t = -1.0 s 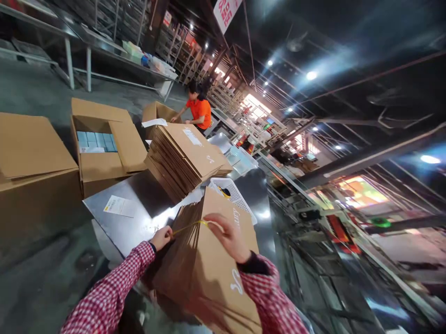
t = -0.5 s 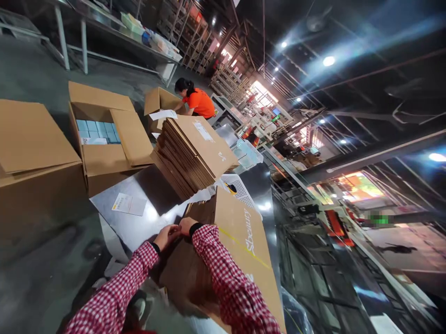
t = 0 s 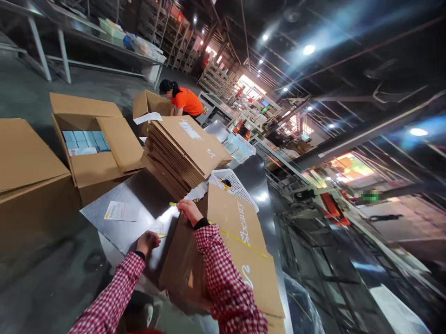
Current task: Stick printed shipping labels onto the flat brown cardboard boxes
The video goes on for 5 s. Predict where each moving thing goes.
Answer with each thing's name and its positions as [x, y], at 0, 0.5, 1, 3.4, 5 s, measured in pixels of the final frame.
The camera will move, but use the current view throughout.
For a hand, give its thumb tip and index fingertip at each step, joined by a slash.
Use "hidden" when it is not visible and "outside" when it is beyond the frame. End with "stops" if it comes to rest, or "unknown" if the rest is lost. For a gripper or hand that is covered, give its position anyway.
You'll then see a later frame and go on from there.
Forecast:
yellow plastic strap: [226, 234] [348, 243] outside [294, 295] [294, 295]
strip of shipping labels: [114, 254] hidden hidden hidden [142, 288]
left hand: [164, 226]/[165, 228] [289, 267]/[285, 256] [314, 286]/[307, 286] outside [162, 294]/[159, 291]
right hand: [176, 203]/[175, 212] outside unknown

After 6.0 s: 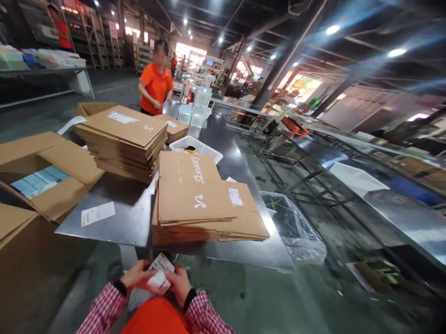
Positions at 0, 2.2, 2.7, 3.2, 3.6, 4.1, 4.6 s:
strip of shipping labels: [159, 273] [189, 225] [201, 234] [231, 222] [210, 215] [215, 224] [204, 220]
flat brown cardboard box: [192, 187] [195, 194] [228, 201] [249, 208] [261, 205] stops
white shipping label: hidden [193, 171] [224, 177] [239, 195] [248, 192] [248, 192] hidden
left hand: [163, 268]/[161, 270] [175, 218]/[176, 215] [186, 227]/[191, 218] [217, 218]/[218, 211] [203, 206]/[192, 186] [215, 222]/[204, 214] [195, 217]/[193, 222]
right hand: [164, 269]/[166, 265] [216, 165]/[214, 165] [260, 198]/[255, 193] [263, 198]/[261, 195] [220, 231]/[208, 226] [224, 218]/[220, 216] [219, 156]/[216, 154]

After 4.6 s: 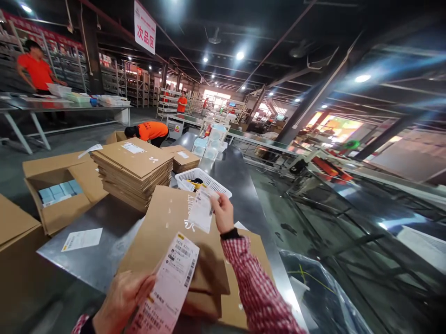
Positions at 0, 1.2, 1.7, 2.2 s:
strip of shipping labels: [167, 288] [164, 298] [184, 279] [167, 281]
flat brown cardboard box: [174, 237] hidden [247, 281] [254, 278]
white shipping label: [201, 210] hidden [242, 256] [245, 255]
left hand: [155, 280]/[155, 285] [152, 280]/[159, 276] [168, 265]/[172, 260] [167, 278]/[166, 258]

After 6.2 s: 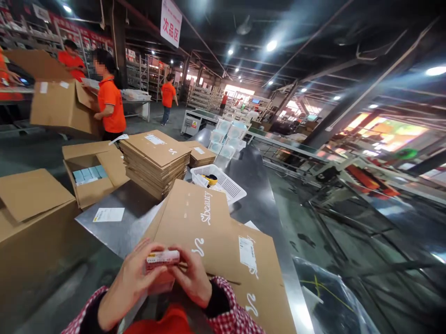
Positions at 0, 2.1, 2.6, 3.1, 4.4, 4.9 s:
strip of shipping labels: [162, 266] hidden [192, 279] [193, 275] [169, 265] [156, 272]
flat brown cardboard box: [195, 227] [195, 232] [220, 248] [263, 277] stops
white shipping label: hidden [200, 210] [223, 231] [260, 264] stops
right hand: [169, 268]/[166, 254] [227, 213]/[228, 219] unknown

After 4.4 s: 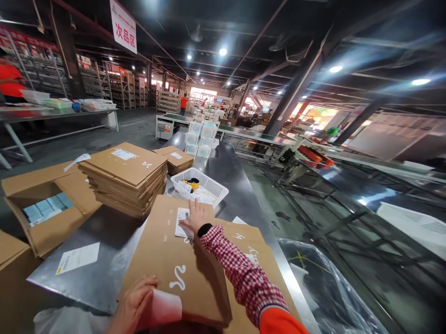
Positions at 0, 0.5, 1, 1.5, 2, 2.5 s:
strip of shipping labels: [160, 309] [147, 319] outside [183, 316] [172, 306] [172, 274]
flat brown cardboard box: [178, 258] [179, 253] [293, 306] [256, 279] stops
white shipping label: [183, 223] [185, 221] [283, 265] [244, 262] stops
left hand: [153, 292]/[158, 291] [132, 302]/[135, 297] [151, 306]/[159, 288] [160, 287]/[154, 257] [177, 293]/[172, 271] [158, 281]/[159, 298]
right hand: [177, 225]/[184, 205] [214, 252]/[214, 248] [343, 320]/[337, 311] [205, 331]/[191, 324] [185, 295]/[184, 297] [203, 222]/[200, 227]

